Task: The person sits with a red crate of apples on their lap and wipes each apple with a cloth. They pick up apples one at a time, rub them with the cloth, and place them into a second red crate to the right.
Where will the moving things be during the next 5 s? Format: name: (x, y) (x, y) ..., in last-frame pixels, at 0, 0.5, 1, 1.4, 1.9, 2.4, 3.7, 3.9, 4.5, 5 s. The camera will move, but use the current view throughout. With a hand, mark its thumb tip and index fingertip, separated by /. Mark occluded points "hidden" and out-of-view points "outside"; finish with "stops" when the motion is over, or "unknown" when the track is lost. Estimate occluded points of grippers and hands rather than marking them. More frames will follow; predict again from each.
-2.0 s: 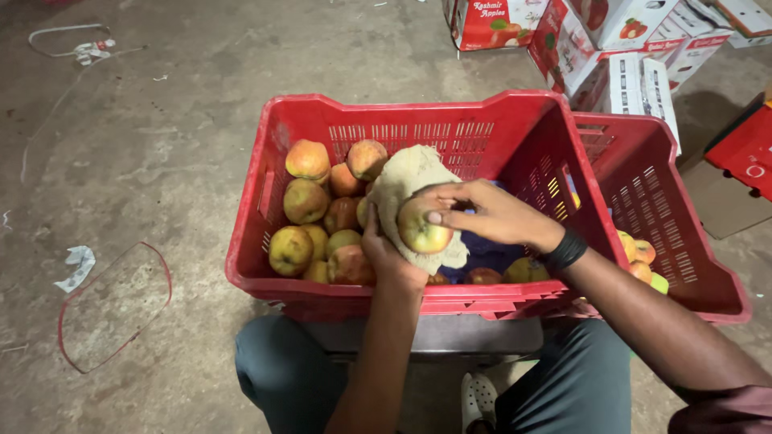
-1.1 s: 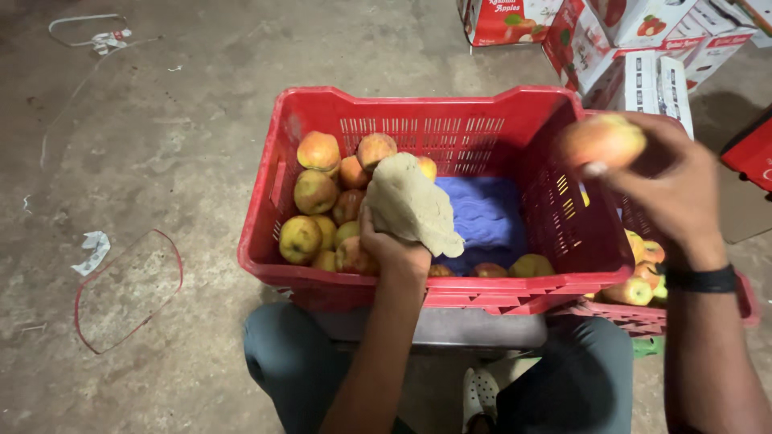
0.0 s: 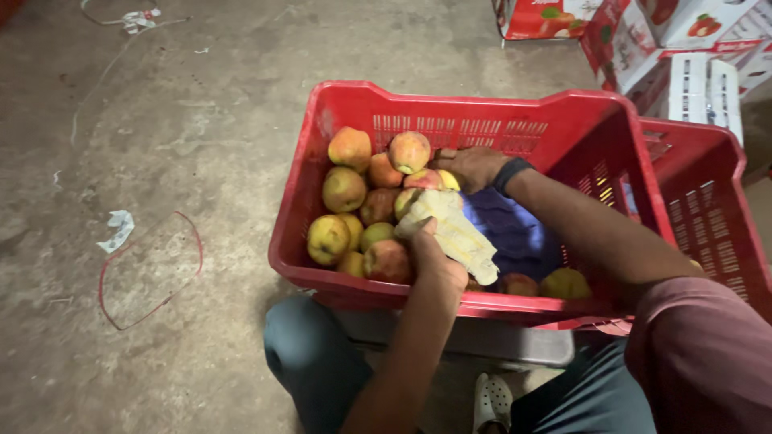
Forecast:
beige wiping cloth: (452, 231) (449, 227) (462, 220) (457, 209) (460, 231) (475, 240) (464, 232) (456, 231) (453, 224) (471, 225)
yellow apple with red blush: hidden (509, 232) (494, 219) (490, 244) (488, 237) (491, 219) (483, 224) (482, 218) (481, 217) (469, 219)
left hand: (434, 222)/(443, 208) (433, 215)/(444, 198) (446, 206)/(459, 180) (437, 205)/(462, 192) (438, 210)/(463, 191) (440, 209)/(466, 189) (430, 208)/(453, 183) (422, 212)/(445, 185) (417, 209)/(442, 179) (421, 206)/(449, 180)
right hand: (463, 192)/(431, 166) (529, 246)/(497, 222) (496, 239)/(484, 190) (494, 235)/(477, 210) (496, 262)/(478, 216) (494, 224)/(493, 189) (489, 245)/(473, 195) (489, 248)/(475, 191) (484, 244)/(477, 188) (491, 234)/(474, 183)

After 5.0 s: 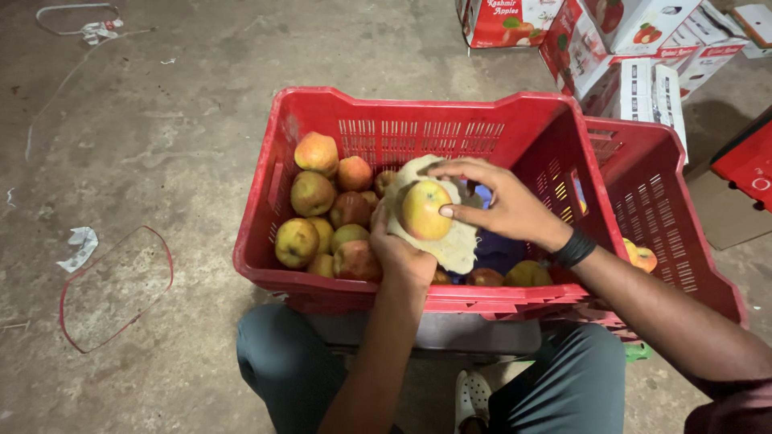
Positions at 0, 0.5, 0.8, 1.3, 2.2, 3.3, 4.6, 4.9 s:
beige wiping cloth: (432, 217) (425, 208) (415, 213) (420, 216) (430, 211) (422, 215) (423, 215) (421, 202)
yellow apple with red blush: (426, 210) (425, 214) (442, 206) (443, 202) (434, 200) (450, 207) (451, 217) (447, 221)
right hand: (447, 222)/(429, 175) (446, 220)/(435, 175) (444, 234)/(430, 182) (448, 227)/(435, 175) (449, 219)/(436, 167) (448, 236)/(433, 185) (453, 242)/(436, 187) (460, 248)/(432, 195)

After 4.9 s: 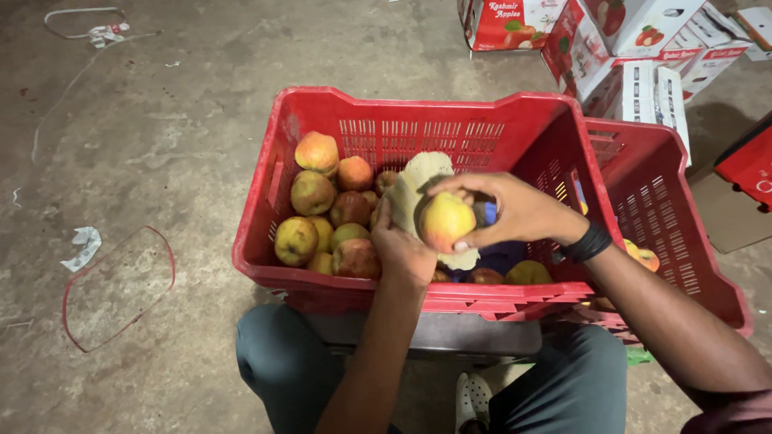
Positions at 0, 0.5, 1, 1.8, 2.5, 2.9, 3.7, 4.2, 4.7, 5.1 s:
yellow apple with red blush: (448, 222) (448, 227) (448, 202) (439, 196) (441, 194) (432, 195) (393, 186) (353, 203) hidden hidden
left hand: (384, 199)/(407, 177) (383, 204)/(404, 180) (374, 207)/(399, 180) (376, 205)/(400, 177) (378, 200)/(398, 175) (378, 203)/(400, 175) (382, 199)/(412, 174) (376, 200)/(399, 173) (363, 208)/(383, 178) (366, 207)/(383, 176)
right hand: (460, 249)/(433, 195) (458, 242)/(436, 202) (444, 225)/(435, 177) (452, 218)/(441, 170) (452, 212)/(442, 168) (455, 187)/(444, 158) (447, 230)/(426, 170) (439, 204)/(427, 160) (444, 246)/(433, 235) (434, 215)/(423, 204)

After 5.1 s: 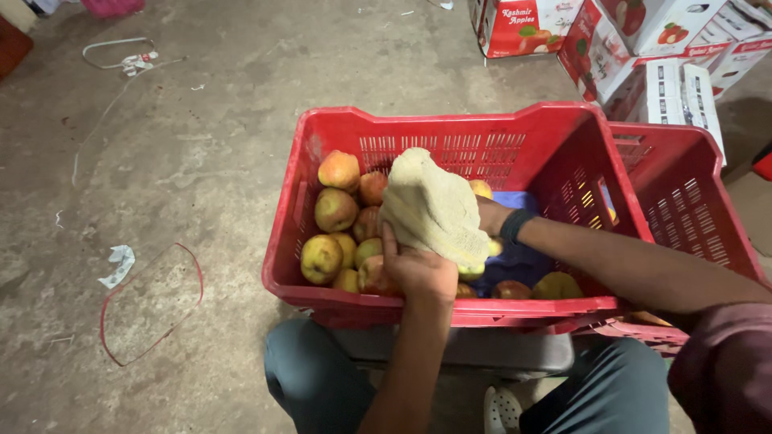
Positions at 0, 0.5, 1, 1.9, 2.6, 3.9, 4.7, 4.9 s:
beige wiping cloth: (432, 210) (431, 212) (428, 222) (434, 225) (443, 230) (441, 213) stops
yellow apple with red blush: hidden hidden (436, 222) (449, 219) (451, 212) hidden hidden hidden
pale green apple with blush: (491, 246) (491, 246) (491, 246) (491, 246) (491, 246) (491, 246) (519, 247) (531, 246)
left hand: (383, 226)/(399, 194) (381, 228)/(397, 196) (383, 220)/(406, 189) (391, 219)/(414, 191) (394, 220)/(415, 193) (385, 224)/(403, 195) stops
right hand: (451, 227)/(440, 216) (445, 211)/(432, 192) (451, 243)/(421, 193) (452, 251)/(425, 198) (458, 246)/(433, 200) (508, 198)/(507, 163) (507, 259)/(500, 247) (520, 252)/(510, 233)

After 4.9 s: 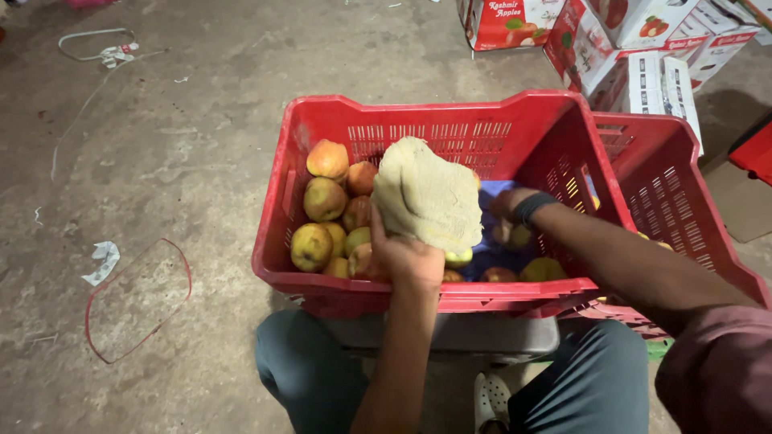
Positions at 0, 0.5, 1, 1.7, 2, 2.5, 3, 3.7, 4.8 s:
beige wiping cloth: (426, 197) (432, 216) (428, 221) (439, 220) (440, 223) (440, 223) (429, 228) (418, 223) (419, 217)
pale green apple with blush: (516, 234) (443, 180) (433, 219) (445, 229) (446, 207) (452, 225) (447, 221) (440, 226) (433, 198)
left hand: (372, 205)/(389, 177) (390, 206)/(412, 180) (390, 210)/(413, 185) (397, 207)/(421, 182) (392, 206)/(419, 177) (394, 209)/(418, 182) (387, 220)/(404, 191) (380, 223)/(401, 191) (378, 215)/(396, 186)
right hand: (506, 241)/(496, 223) (468, 169)/(450, 148) (430, 230)/(436, 205) (440, 215)/(430, 215) (447, 206)/(432, 181) (443, 196)/(456, 198) (451, 231)/(429, 208) (444, 240)/(420, 206) (439, 180)/(424, 163)

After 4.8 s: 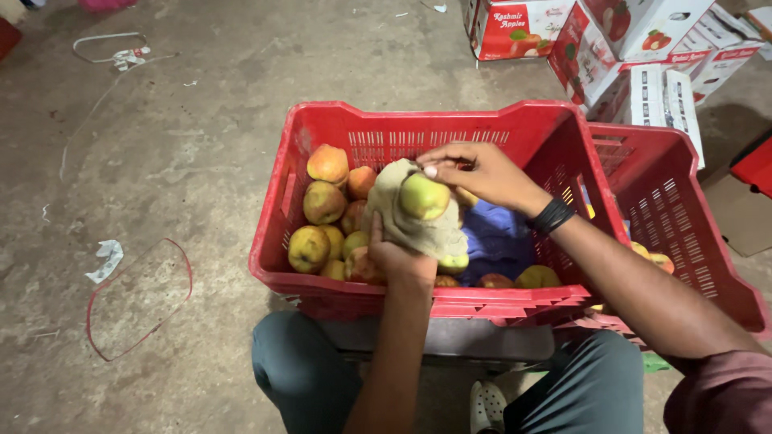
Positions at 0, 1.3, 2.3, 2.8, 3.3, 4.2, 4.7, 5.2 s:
beige wiping cloth: (416, 217) (415, 221) (427, 236) (418, 214) (420, 222) (427, 222) stops
pale green apple with blush: (425, 197) (420, 217) (431, 215) (430, 213) (422, 205) (433, 195) (433, 214) (428, 206)
left hand: (376, 214)/(394, 186) (365, 211)/(398, 182) (392, 199)/(414, 183) (386, 200)/(413, 179) (384, 200)/(409, 174) (393, 201)/(412, 177) (393, 213)/(410, 184) (391, 210)/(409, 184)
right hand: (435, 180)/(420, 163) (426, 212)/(415, 192) (447, 235)/(418, 196) (437, 230)/(415, 192) (429, 222)/(414, 173) (434, 208)/(428, 171) (438, 238)/(418, 198) (433, 216)/(422, 167)

